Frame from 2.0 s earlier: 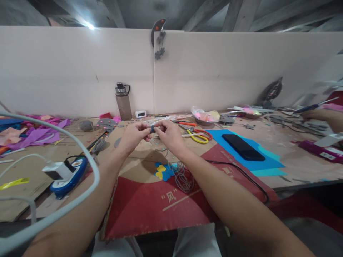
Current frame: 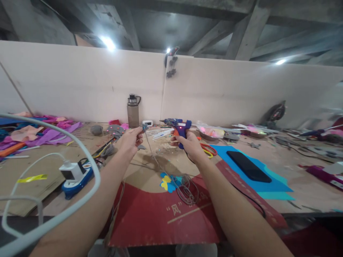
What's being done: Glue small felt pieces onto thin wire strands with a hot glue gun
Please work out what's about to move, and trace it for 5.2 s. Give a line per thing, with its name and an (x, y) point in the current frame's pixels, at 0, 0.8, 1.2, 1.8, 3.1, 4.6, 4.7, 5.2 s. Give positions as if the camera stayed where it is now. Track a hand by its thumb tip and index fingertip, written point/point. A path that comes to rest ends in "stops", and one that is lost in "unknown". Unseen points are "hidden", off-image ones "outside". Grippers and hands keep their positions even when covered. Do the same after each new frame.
small gray felt piece on a thin wire: (145, 128) (149, 128) (150, 128) (150, 128) (149, 127) (167, 140) stops
blue hot glue gun: (180, 126) (171, 130) (171, 130) (171, 130) (175, 143) hidden hidden (170, 145)
left hand: (143, 128)/(141, 130) (148, 129)/(146, 130) (150, 130)/(147, 131) (150, 129)/(148, 131) (147, 129)/(146, 128) (167, 142)/(167, 140) (168, 142)/(167, 141) (166, 140)/(165, 139)
right hand: (176, 136)/(175, 132) (169, 140)/(168, 139) (169, 140)/(168, 136) (169, 140)/(168, 135) (175, 146)/(179, 150) (171, 134)/(169, 138) (171, 134)/(170, 139) (169, 137)/(169, 134)

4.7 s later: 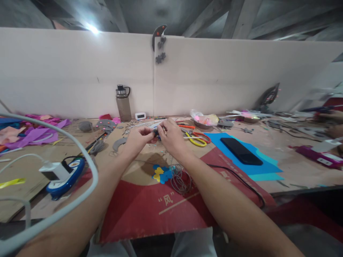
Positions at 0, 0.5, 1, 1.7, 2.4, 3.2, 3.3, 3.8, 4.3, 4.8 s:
left hand: (157, 134)/(157, 133) (155, 132)/(155, 132) (155, 130)/(154, 128) (156, 133)/(156, 133) (153, 129)/(152, 131) (153, 132)/(155, 133) (152, 131)/(154, 131) (153, 134)/(154, 134) (149, 133)/(149, 137) (151, 131)/(149, 133)
right hand: (160, 125)/(159, 131) (158, 129)/(158, 125) (160, 126)/(160, 131) (160, 126)/(161, 132) (157, 130)/(158, 134) (160, 128)/(159, 129) (160, 128)/(160, 129) (157, 131)/(157, 132) stops

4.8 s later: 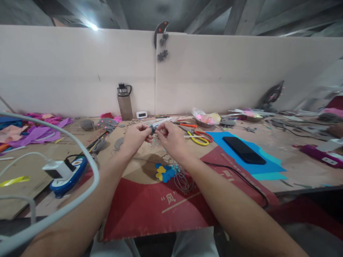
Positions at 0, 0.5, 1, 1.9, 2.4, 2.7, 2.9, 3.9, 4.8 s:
left hand: (153, 129)/(152, 132) (154, 129)/(153, 129) (155, 129)/(156, 129) (156, 128)/(156, 128) (160, 131)/(159, 129) (159, 131)/(158, 131) (159, 130)/(157, 131) (155, 129)/(156, 131) (158, 131)/(159, 132)
right hand: (159, 131)/(159, 131) (159, 129)/(160, 133) (159, 129)/(159, 135) (159, 129)/(157, 131) (162, 128)/(160, 132) (161, 128)/(160, 133) (161, 128)/(160, 134) (157, 130)/(157, 137) (159, 129)/(161, 132)

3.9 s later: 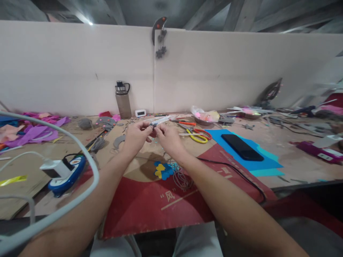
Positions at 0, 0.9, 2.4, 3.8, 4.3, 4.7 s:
left hand: (153, 127)/(155, 129) (157, 129)/(157, 130) (150, 123)/(148, 123) (154, 127)/(152, 127) stops
right hand: (155, 128)/(156, 136) (157, 127)/(160, 130) (158, 127)/(156, 127) (158, 129)/(157, 128) (157, 128)/(155, 126) (157, 129)/(156, 130)

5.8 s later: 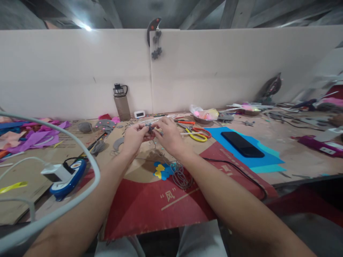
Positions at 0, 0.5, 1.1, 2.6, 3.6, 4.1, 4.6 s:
small gray felt piece on a thin wire: (150, 128) (146, 128) (150, 128) (145, 124) (149, 127) (145, 125) (131, 124)
left hand: (151, 127)/(150, 128) (147, 125)/(145, 127) (151, 127)/(150, 128) (144, 122)/(143, 122) (149, 127)/(148, 129) (144, 125)/(146, 126) (130, 123)/(130, 123)
right hand: (155, 130)/(152, 128) (156, 131)/(153, 130) (155, 130)/(154, 130) (146, 131)/(152, 124) (163, 119)/(163, 131) (165, 129)/(161, 130) (167, 137)/(173, 139)

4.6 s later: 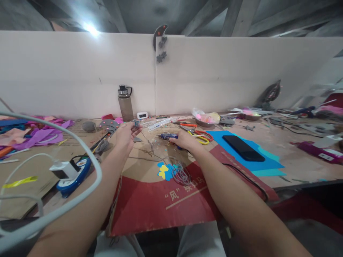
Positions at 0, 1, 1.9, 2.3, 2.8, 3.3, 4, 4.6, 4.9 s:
small gray felt piece on a thin wire: (136, 124) (141, 127) (142, 126) (141, 126) (141, 126) (148, 128) (158, 129) (162, 132) (160, 133)
blue hot glue gun: (169, 136) (164, 121) (159, 124) (159, 125) (161, 124) (175, 124) hidden hidden hidden
left hand: (135, 123)/(135, 123) (139, 125)/(140, 126) (141, 124)/(141, 124) (141, 124)/(140, 124) (139, 124)/(139, 124) (146, 124)/(148, 126) (155, 127)/(156, 129) (162, 133)/(161, 130) (160, 132)/(160, 133)
right hand: (171, 138)/(176, 141) (162, 130)/(160, 125) (160, 134)/(158, 125) (160, 134)/(157, 124) (160, 133)/(158, 123) (172, 131)/(172, 132) (163, 129)/(163, 127) (164, 127)/(164, 129) (162, 128)/(164, 131)

